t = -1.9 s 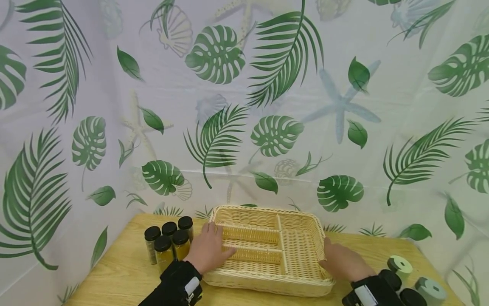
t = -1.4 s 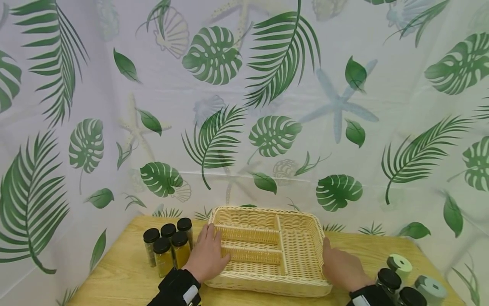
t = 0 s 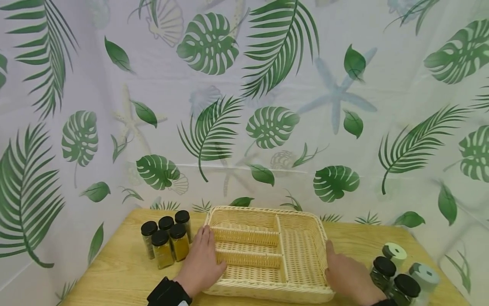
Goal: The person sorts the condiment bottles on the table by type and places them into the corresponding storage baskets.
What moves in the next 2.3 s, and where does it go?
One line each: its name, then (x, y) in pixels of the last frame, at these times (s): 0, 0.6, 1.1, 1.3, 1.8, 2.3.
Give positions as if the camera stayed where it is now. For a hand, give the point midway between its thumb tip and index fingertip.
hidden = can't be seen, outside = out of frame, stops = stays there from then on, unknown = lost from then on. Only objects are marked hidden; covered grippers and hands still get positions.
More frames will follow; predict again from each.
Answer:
wicker divided basket: (265, 252) (266, 260) (265, 265) (265, 268) stops
left hand: (231, 237) (229, 244) (228, 249) stops
right hand: (329, 247) (329, 258) (332, 263) (333, 265) stops

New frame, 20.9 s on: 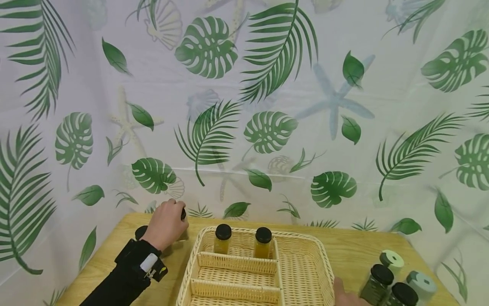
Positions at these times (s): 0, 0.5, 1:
black-lidded jar of brown spice: (180, 224) (186, 219) (196, 220)
left hand: (196, 210) (201, 203) (210, 203)

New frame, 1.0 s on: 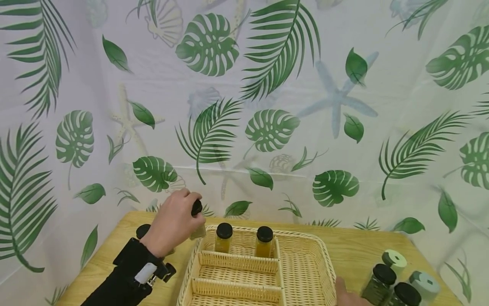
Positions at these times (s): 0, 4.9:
black-lidded jar of brown spice: (196, 219) (265, 268)
left hand: (211, 202) (271, 241)

